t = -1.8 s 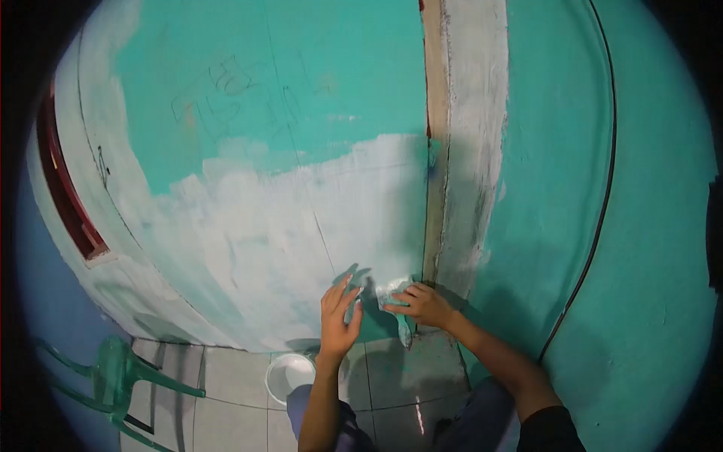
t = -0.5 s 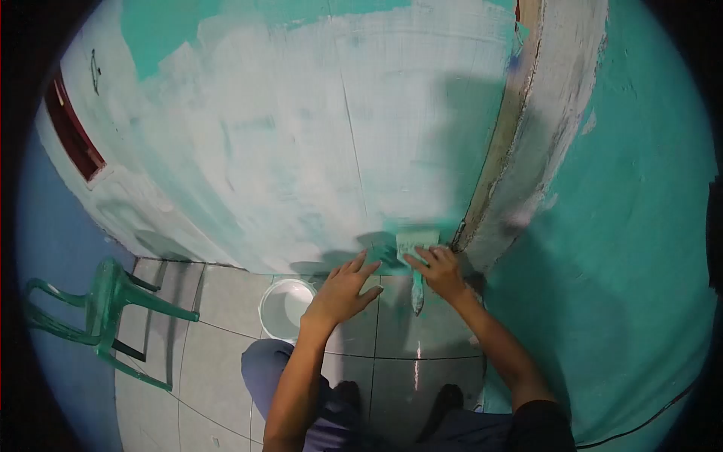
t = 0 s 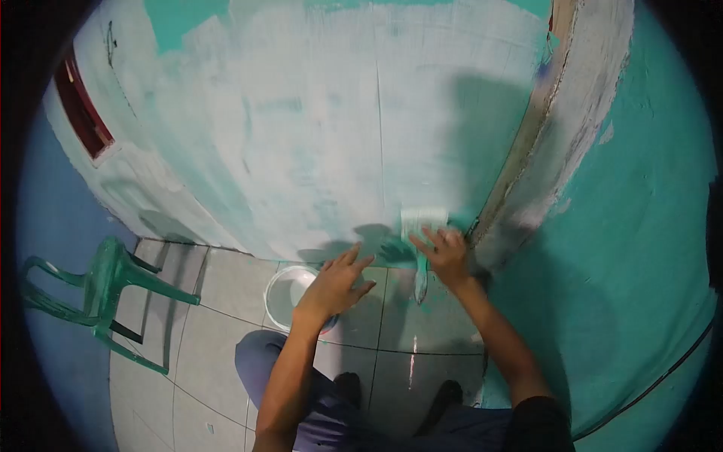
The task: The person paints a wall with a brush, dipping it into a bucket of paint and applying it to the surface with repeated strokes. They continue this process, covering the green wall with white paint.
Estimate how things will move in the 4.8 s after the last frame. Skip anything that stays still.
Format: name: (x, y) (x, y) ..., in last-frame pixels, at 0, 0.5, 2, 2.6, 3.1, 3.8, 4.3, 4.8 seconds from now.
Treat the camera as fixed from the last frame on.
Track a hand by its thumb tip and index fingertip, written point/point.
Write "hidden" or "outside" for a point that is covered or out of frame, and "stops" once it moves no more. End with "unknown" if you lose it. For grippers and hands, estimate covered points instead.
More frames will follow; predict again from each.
green-handled paint brush: (424, 240) (416, 206) (412, 268) outside (418, 267) (448, 244) (352, 268) (325, 315)
left hand: (372, 284)/(371, 254) (362, 260)/(352, 216) (363, 258)/(356, 215) (343, 167)/(324, 110) (386, 263)/(385, 223) (398, 258)/(398, 218) (325, 308)/(316, 272) (292, 327)/(270, 306)
right hand: (431, 241)/(412, 231) (421, 214)/(401, 204) (420, 265)/(401, 252) outside (431, 258)/(414, 250) (450, 243)/(441, 237) (361, 263)/(337, 260) (328, 312)/(309, 317)

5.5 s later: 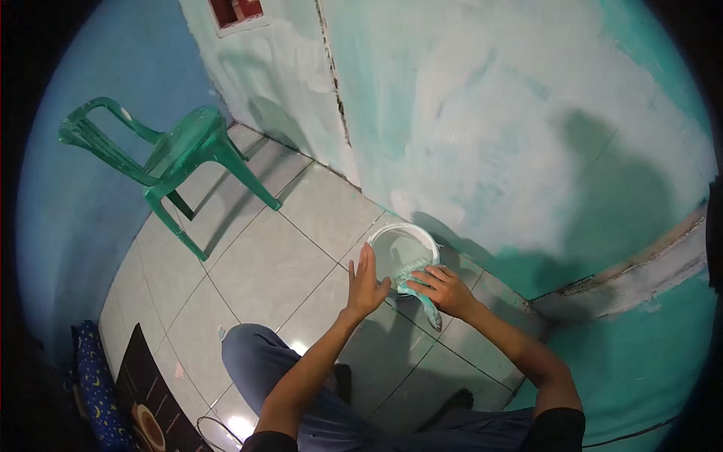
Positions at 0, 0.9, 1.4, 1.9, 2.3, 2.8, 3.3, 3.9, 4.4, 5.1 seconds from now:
green-handled paint brush: (419, 289) (424, 304) (417, 308) (417, 308) (426, 322) (429, 323) (427, 328) (429, 320) (432, 318) (431, 326)
white paint bucket: (402, 259) (411, 293) stops
left hand: (387, 277)/(368, 245) (385, 308)/(370, 269) (397, 328)/(380, 277) (396, 328)/(384, 277) (395, 328)/(388, 275) (391, 331)/(386, 277) unknown
right hand: (425, 289)/(410, 280) (433, 309)/(418, 301) (428, 309)/(414, 305) (429, 315)/(415, 310) (433, 338)/(423, 333) (432, 331)/(419, 325) (428, 336)/(414, 327) (432, 327)/(415, 317) (435, 327)/(419, 318) (431, 332)/(415, 324)

